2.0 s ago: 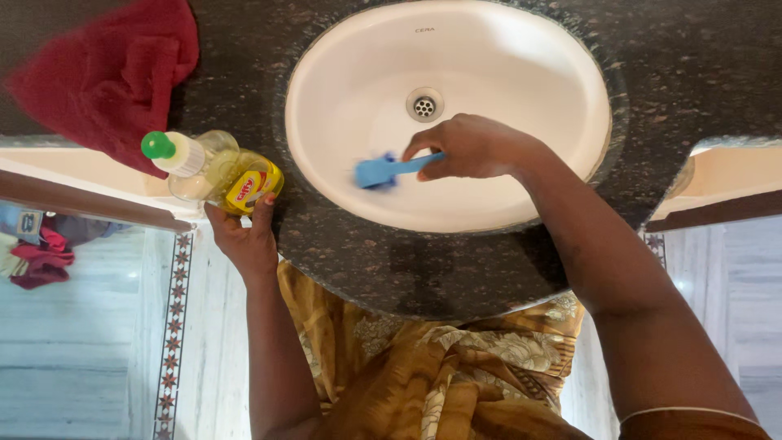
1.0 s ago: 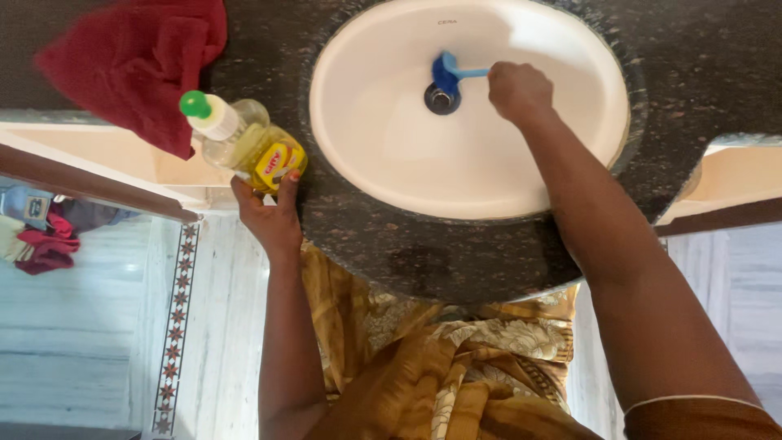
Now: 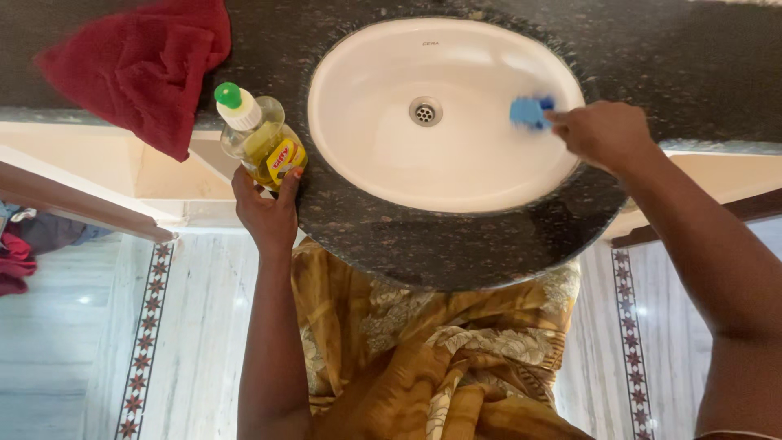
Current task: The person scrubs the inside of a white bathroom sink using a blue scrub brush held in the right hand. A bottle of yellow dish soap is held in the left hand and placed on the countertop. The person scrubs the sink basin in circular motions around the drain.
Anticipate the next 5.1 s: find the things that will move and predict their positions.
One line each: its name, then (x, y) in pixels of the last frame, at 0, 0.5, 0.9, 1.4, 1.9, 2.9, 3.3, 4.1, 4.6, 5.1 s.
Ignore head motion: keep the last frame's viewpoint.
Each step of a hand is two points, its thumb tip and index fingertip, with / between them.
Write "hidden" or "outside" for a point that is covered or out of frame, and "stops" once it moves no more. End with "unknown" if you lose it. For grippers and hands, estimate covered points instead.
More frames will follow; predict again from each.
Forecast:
blue scrub brush: (540, 115) (568, 162) (530, 175) (486, 177) (480, 176) (365, 136) (419, 114) (388, 157) (370, 148) (390, 133)
yellow dish soap bottle: (263, 143) (261, 137) (265, 126) (254, 138) (264, 122) (269, 43) (261, 39) (256, 43) stops
left hand: (298, 168)/(258, 155) (292, 164)/(256, 150) (301, 153)/(264, 143) (291, 164)/(254, 155) (298, 156)/(240, 131) (298, 75)/(254, 58) (295, 76)/(247, 57) (289, 72)/(226, 45) stops
right hand: (554, 133)/(550, 119) (611, 186)/(605, 168) (588, 198)/(572, 182) (532, 190)/(520, 182) (524, 179)/(510, 168) (408, 140)/(395, 137) (435, 122)/(426, 117) (421, 152)/(412, 149) (406, 143)/(404, 147) (413, 138)/(408, 135)

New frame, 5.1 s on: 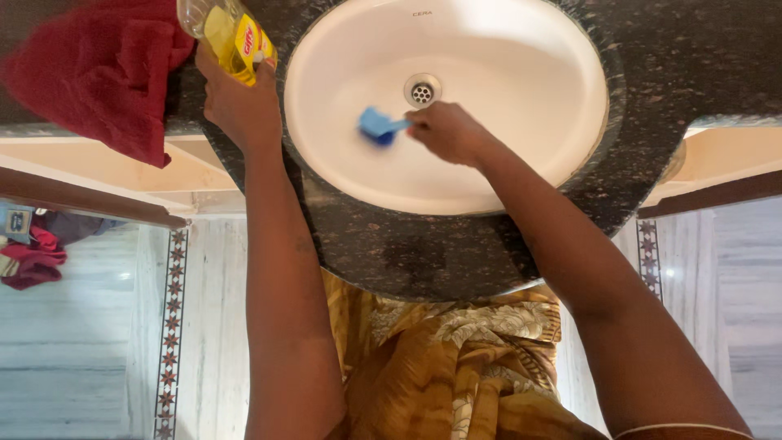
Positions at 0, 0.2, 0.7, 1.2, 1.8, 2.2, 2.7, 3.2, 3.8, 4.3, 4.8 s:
blue scrub brush: (389, 126) (414, 106) (357, 133) (411, 100) (493, 75) (469, 121) (393, 157) (369, 147) (364, 131) (372, 130) (486, 73)
yellow dish soap bottle: (229, 35) (232, 35) (232, 36) (233, 34) (243, 42) (244, 44) (243, 44) (238, 43) (239, 43) (234, 35) (237, 45)
right hand: (414, 132)/(409, 126) (439, 112)/(441, 122) (395, 138)/(387, 131) (423, 117)/(424, 108) (510, 74)/(512, 72) (485, 120)/(483, 111) (446, 135)/(438, 136) (421, 135)/(406, 137) (415, 129)/(404, 133) (390, 146)/(381, 132) (508, 81)/(496, 72)

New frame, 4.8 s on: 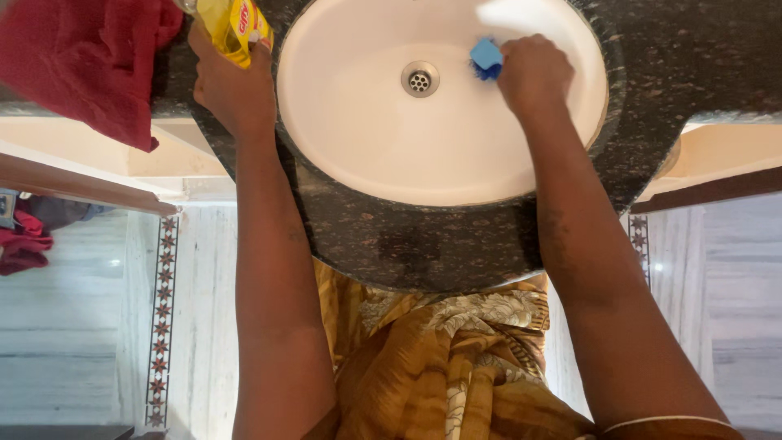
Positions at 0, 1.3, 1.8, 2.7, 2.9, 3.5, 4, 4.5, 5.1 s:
blue scrub brush: (491, 56) (389, 89) (443, 59) (425, 109) (513, 49) (509, 90) (523, 53) (464, 72) (403, 94)
right hand: (513, 65)/(501, 55) (414, 105)/(403, 89) (464, 62)/(465, 74) (454, 103)/(452, 104) (524, 55)/(527, 63) (520, 86)/(519, 81) (543, 51)/(537, 49) (481, 76)/(482, 80) (437, 97)/(430, 95)

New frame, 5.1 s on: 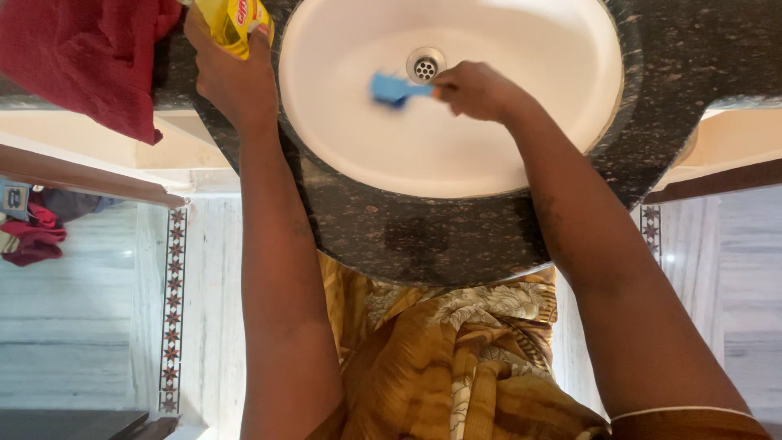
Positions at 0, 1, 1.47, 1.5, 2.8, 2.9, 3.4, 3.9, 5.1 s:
blue scrub brush: (406, 89) (471, 40) (367, 120) (373, 113) (395, 94) (447, 56) (466, 34) (384, 129) (361, 93)
right hand: (440, 92)/(433, 90) (495, 44)/(481, 37) (418, 118)/(407, 111) (416, 115)/(405, 106) (426, 85)/(421, 84) (464, 60)/(461, 55) (484, 44)/(487, 43) (438, 95)/(438, 98) (398, 96)/(390, 99)

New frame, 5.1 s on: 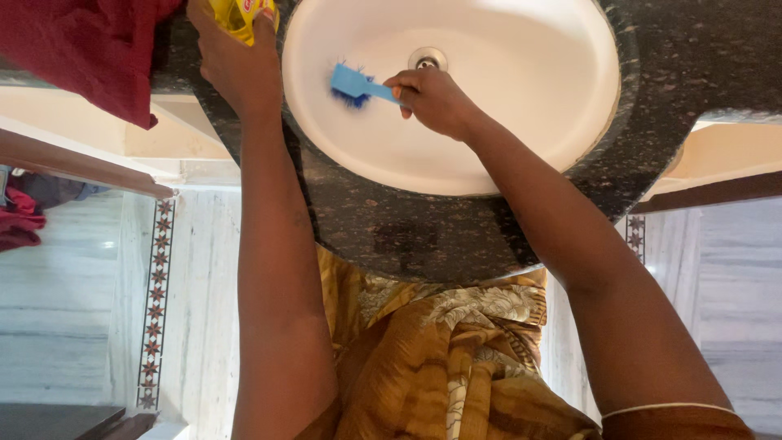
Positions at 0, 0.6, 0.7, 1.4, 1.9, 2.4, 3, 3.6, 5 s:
blue scrub brush: (367, 87) (425, 122) (376, 121) (381, 119) (386, 80) (486, 59) (463, 53) (439, 63) (355, 102)
right hand: (403, 91)/(395, 94) (456, 106)/(450, 108) (433, 105)/(421, 108) (431, 105)/(422, 109) (406, 95)/(402, 81) (511, 46)/(504, 45) (483, 50)/(473, 52) (460, 62)/(455, 64) (398, 101)/(384, 100)

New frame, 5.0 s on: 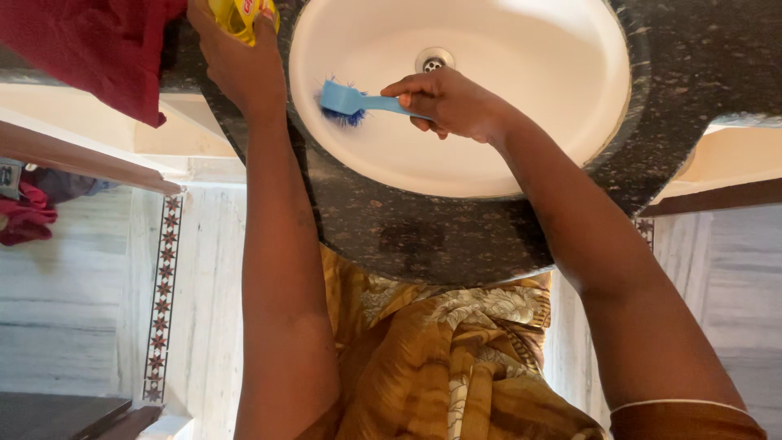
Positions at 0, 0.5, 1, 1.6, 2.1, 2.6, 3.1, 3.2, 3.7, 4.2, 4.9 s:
blue scrub brush: (363, 103) (518, 46) (476, 94) (399, 132) (477, 92) (498, 50) (510, 48) (505, 43) (456, 86) (373, 114) (378, 119)
right hand: (406, 102)/(393, 102) (551, 36)/(540, 29) (493, 94)/(500, 87) (448, 109)/(435, 112) (494, 82)/(490, 85) (524, 43)/(519, 39) (525, 47)/(522, 47) (530, 37)/(526, 36) (476, 97)/(473, 81) (405, 126)/(389, 108) (412, 114)/(406, 105)

